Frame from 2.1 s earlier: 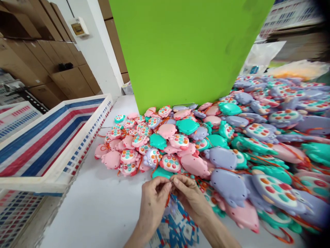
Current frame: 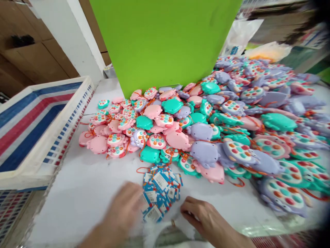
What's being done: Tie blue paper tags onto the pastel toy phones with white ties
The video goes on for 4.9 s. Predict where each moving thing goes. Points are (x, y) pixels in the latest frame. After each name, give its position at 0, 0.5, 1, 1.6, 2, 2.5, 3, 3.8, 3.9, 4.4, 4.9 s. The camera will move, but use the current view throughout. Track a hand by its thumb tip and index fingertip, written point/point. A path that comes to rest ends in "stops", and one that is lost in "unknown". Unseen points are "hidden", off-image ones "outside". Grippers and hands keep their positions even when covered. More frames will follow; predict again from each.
blue paper tag: hidden hidden hidden (148, 196) (148, 196) (145, 188) (149, 182) (151, 192) (151, 193) (149, 183) (150, 185)
bundle of white ties: (181, 225) (182, 221) (189, 224) (177, 238) hidden hidden hidden hidden hidden hidden hidden
left hand: (140, 198)/(141, 189) (175, 225)/(173, 229) (178, 198)/(182, 213) (164, 236)/(167, 231) (144, 210)/(140, 190) (144, 197)/(138, 176) (150, 182)/(150, 186) (153, 188)/(154, 195) (154, 191)/(155, 197) (153, 192)/(152, 201) (149, 181)/(149, 186)

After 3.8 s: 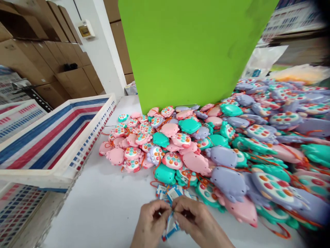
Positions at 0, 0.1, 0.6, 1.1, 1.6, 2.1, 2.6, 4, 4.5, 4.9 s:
blue paper tag: (169, 215) (169, 216) (167, 204) (168, 207) (178, 195) hidden hidden hidden hidden hidden
left hand: (172, 210)/(172, 219) (172, 214)/(173, 222) (171, 215)/(170, 226) (167, 201)/(167, 208) (159, 144)/(159, 145) stops
right hand: (174, 213)/(179, 224) (174, 214)/(178, 224) (173, 210)/(166, 203) (172, 205)/(174, 216) (180, 186)/(179, 195) (173, 152)/(172, 159) (160, 144)/(156, 148) (170, 128)/(165, 126) (175, 139)/(173, 144) (176, 134)/(173, 136)

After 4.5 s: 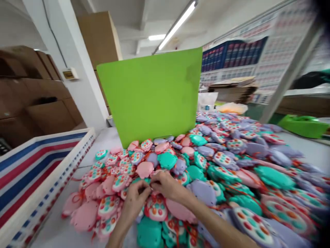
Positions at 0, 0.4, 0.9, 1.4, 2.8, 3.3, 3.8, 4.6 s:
left hand: (151, 188)/(151, 193) (150, 191)/(151, 196) (142, 186)/(143, 188) (148, 189)/(150, 191) unknown
right hand: (154, 185)/(153, 191) (154, 180)/(152, 184) (151, 180)/(148, 178) (150, 185)/(149, 188) (175, 227)/(173, 231) outside outside outside

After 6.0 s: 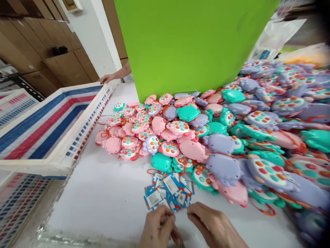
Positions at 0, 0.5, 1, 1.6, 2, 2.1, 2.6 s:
blue paper tag: (154, 198) (154, 198) (154, 198) (156, 195) (160, 195) (161, 195) (164, 197)
left hand: (178, 214)/(179, 221) (178, 209)/(177, 196) (149, 206)/(151, 192) (160, 196)/(159, 200) (166, 198)/(166, 200) (166, 200)/(167, 199) (164, 202)/(167, 201)

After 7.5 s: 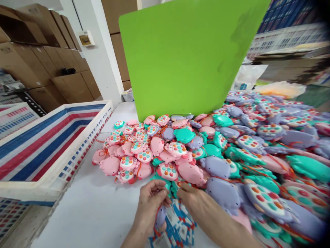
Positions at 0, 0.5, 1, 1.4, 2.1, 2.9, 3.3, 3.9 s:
lavender toy phone: (161, 217) (162, 216) (164, 215) (167, 215) (168, 212) (165, 210) hidden hidden
blue paper tag: (168, 204) (169, 199) hidden hidden hidden (164, 217) hidden hidden
left hand: (169, 190)/(166, 185) (169, 190)/(168, 188) (173, 191)/(171, 189) (173, 188)/(173, 186) (174, 188)/(176, 190) (170, 195)/(170, 199) unknown
right hand: (189, 205)/(178, 208) (194, 189)/(198, 200) (189, 180)/(184, 176) (181, 179)/(178, 181) (178, 183)/(175, 185) (168, 196)/(169, 192) (180, 207)/(179, 211) outside

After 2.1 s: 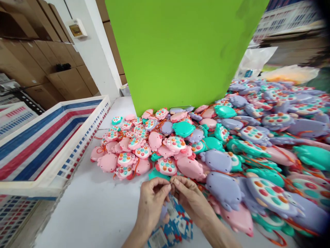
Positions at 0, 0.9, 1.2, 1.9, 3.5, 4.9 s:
blue paper tag: hidden (157, 240) (157, 240) (157, 240) (157, 240) (160, 221)
left hand: (170, 185)/(173, 187) (166, 193)/(166, 196) unknown
right hand: (175, 181)/(172, 182) (164, 194)/(166, 189) (177, 205)/(176, 208) outside outside (174, 237)/(174, 245)

